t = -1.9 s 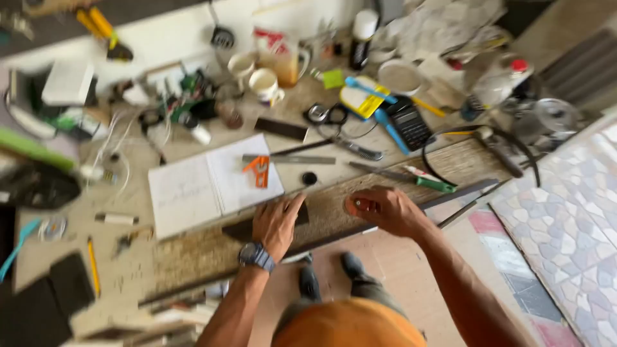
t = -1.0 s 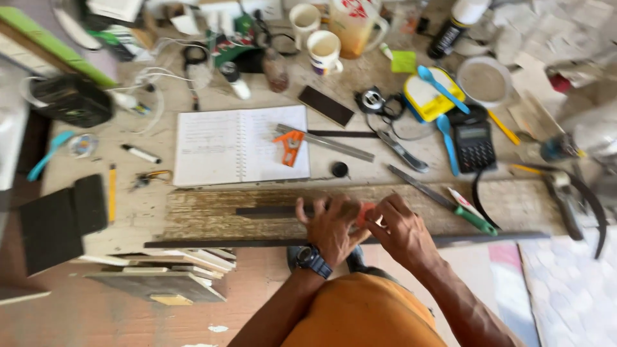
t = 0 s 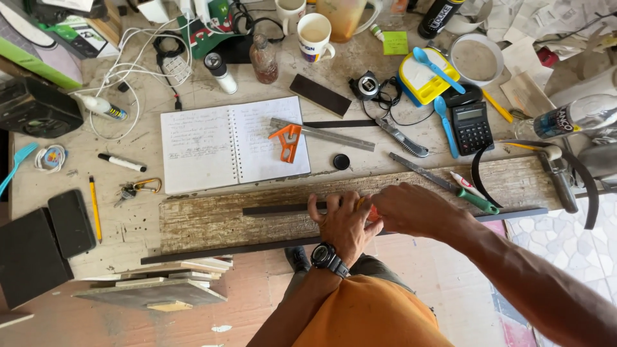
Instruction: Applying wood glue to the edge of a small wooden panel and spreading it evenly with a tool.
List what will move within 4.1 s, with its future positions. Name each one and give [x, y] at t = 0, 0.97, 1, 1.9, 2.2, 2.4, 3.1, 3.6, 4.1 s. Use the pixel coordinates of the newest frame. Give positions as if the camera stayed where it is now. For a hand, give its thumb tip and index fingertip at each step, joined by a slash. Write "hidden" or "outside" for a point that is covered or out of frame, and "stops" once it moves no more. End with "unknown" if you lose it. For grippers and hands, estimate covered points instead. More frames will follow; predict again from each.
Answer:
small black wooden panel: [297, 209] [299, 207] [299, 208] [351, 195] [369, 200] [379, 185] [439, 224] [417, 223] [405, 217]
orange glue bottle: [373, 211] [381, 209] [382, 209] [440, 177] [564, 156] [560, 160] [603, 192] [576, 180] [560, 150]
left hand: [381, 220]/[369, 200] [385, 219]/[369, 199] [385, 220]/[369, 200] [343, 210]/[342, 195] [388, 223]/[395, 214] [393, 211]/[399, 214] [437, 239]/[436, 212] [435, 230]/[436, 205] [421, 223]/[423, 194]
right hand: [384, 216]/[388, 221] [416, 185]/[424, 187] [416, 188]/[423, 189] [457, 197]/[448, 159] [615, 161]/[587, 129] [578, 163]/[556, 136] outside/[615, 155] outside/[587, 124] outside/[570, 94]

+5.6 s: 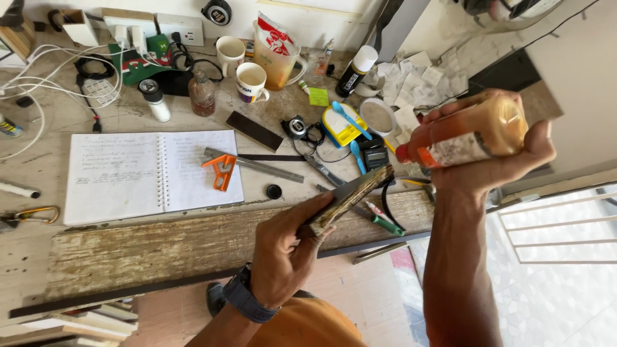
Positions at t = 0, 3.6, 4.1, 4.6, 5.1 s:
small black wooden panel: [349, 197] hidden hidden [213, 237] [199, 269]
orange glue bottle: [467, 134] [272, 220] stops
clear-handled glue brush: hidden hidden [460, 175] [408, 192] [273, 237]
right hand: [551, 128]/[473, 104] [428, 211]/[427, 212] [459, 188]/[454, 194] [462, 189]/[458, 183] [300, 249]/[290, 235]

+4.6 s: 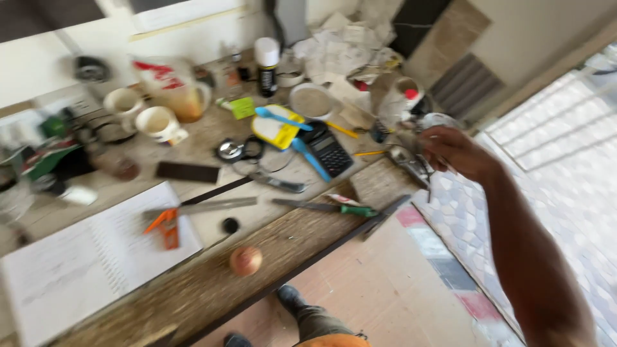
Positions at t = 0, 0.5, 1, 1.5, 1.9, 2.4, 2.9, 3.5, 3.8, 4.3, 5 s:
small black wooden panel: [159, 338] outside outside outside outside outside outside outside outside outside outside
clear-handled glue brush: [370, 177] [212, 321] [194, 341] outside [221, 343] [232, 317] [215, 322] outside outside outside outside
left hand: outside/[213, 324] outside outside outside outside outside outside outside outside outside outside
right hand: [427, 148]/[420, 143] [247, 322]/[226, 315] [231, 335]/[209, 336] outside [252, 339]/[233, 339] [268, 318]/[249, 314] [251, 317]/[233, 311] outside outside outside outside

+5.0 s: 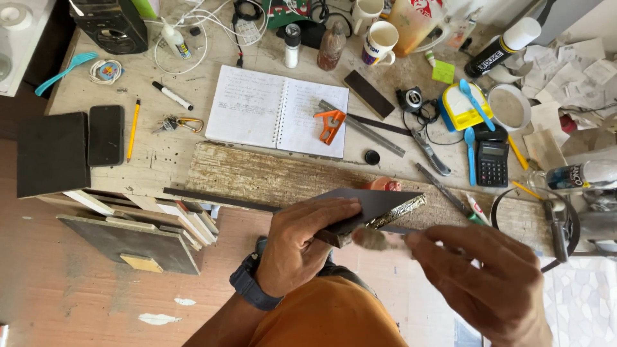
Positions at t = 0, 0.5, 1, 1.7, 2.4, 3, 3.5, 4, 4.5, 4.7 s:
small black wooden panel: [368, 209] [372, 209] [368, 211] [381, 205] [376, 205] [354, 192] [255, 166] [306, 207] [331, 223] [314, 217]
clear-handled glue brush: [389, 243] [394, 230] [437, 207] [461, 203] [426, 219] [490, 191] [429, 199] [433, 208] stops
left hand: [320, 229]/[358, 204] [317, 232]/[359, 208] [319, 223]/[359, 205] [359, 225]/[365, 197] [354, 220]/[365, 195] [336, 211]/[340, 188] [214, 171]/[224, 159] [275, 189]/[287, 182] [324, 256]/[305, 200] [317, 234]/[315, 206]
right hand: [415, 255]/[404, 241] [433, 242]/[429, 226] [463, 232]/[460, 217] [483, 228]/[482, 211] [457, 240]/[458, 224] [494, 215]/[501, 198] [441, 207]/[437, 203] [384, 225]/[423, 181] [388, 218]/[362, 198] [409, 202]/[420, 160]

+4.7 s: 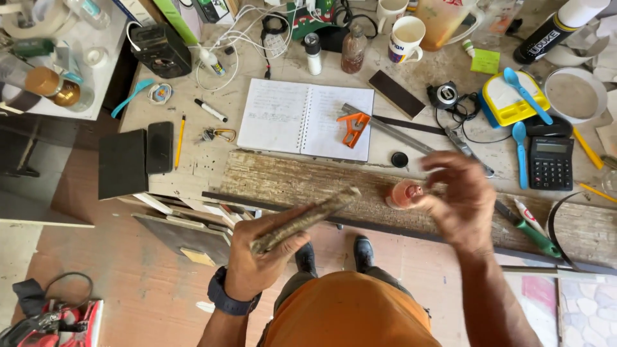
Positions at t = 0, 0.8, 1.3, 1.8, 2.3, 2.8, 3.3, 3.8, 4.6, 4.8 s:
small black wooden panel: [305, 221] [325, 193] [380, 192] [371, 189] [360, 186] [355, 189] [358, 195] [361, 198] [325, 184] [325, 186]
orange glue bottle: [405, 195] [505, 164] [404, 158] [350, 180] [354, 181] [341, 188] [376, 178] [411, 164] [388, 185] [399, 180]
left hand: [307, 236]/[307, 210] [324, 212]/[318, 185] [365, 215]/[371, 181] [371, 212]/[371, 179] [361, 206]/[361, 177] [354, 208]/[354, 182] [359, 215]/[356, 185] [360, 222]/[355, 186] [321, 202]/[321, 176] [325, 202]/[322, 175]
right hand: [410, 208]/[425, 163] [513, 204]/[556, 136] outside/[479, 85] [557, 118]/[389, 106] [520, 94]/[389, 107] [523, 119]/[380, 113] [572, 119]/[425, 112] [615, 103]/[460, 95] [424, 170]/[423, 184] [416, 175]/[385, 180]

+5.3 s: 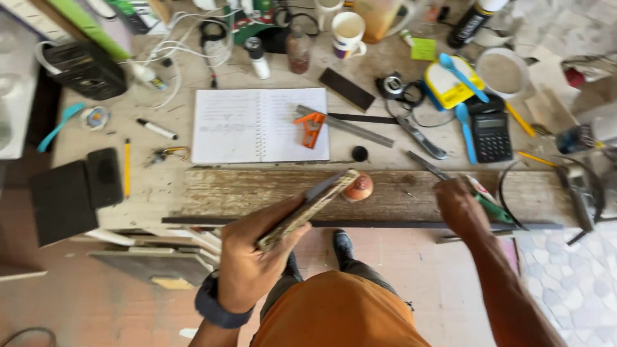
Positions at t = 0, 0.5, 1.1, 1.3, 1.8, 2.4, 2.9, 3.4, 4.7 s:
small black wooden panel: [308, 208] [333, 204] [330, 215] [332, 213] [335, 216] [343, 211] [344, 205] stops
clear-handled glue brush: [439, 191] [407, 193] [407, 189] [416, 188] [423, 189] [393, 223] [353, 261] [362, 229] [432, 172]
left hand: [305, 228]/[298, 199] [327, 223]/[326, 195] [327, 234]/[326, 201] [327, 234]/[323, 202] [323, 228]/[330, 201] [323, 224]/[337, 200] [311, 237]/[336, 198] [296, 240]/[329, 201] [328, 224]/[334, 198]
right hand: [443, 197]/[437, 188] [429, 194]/[431, 182] [439, 188]/[438, 178] [444, 191]/[448, 179] [450, 196]/[454, 183] [431, 231]/[426, 210] [391, 258]/[386, 240] [402, 237]/[398, 221] [444, 190]/[446, 169]

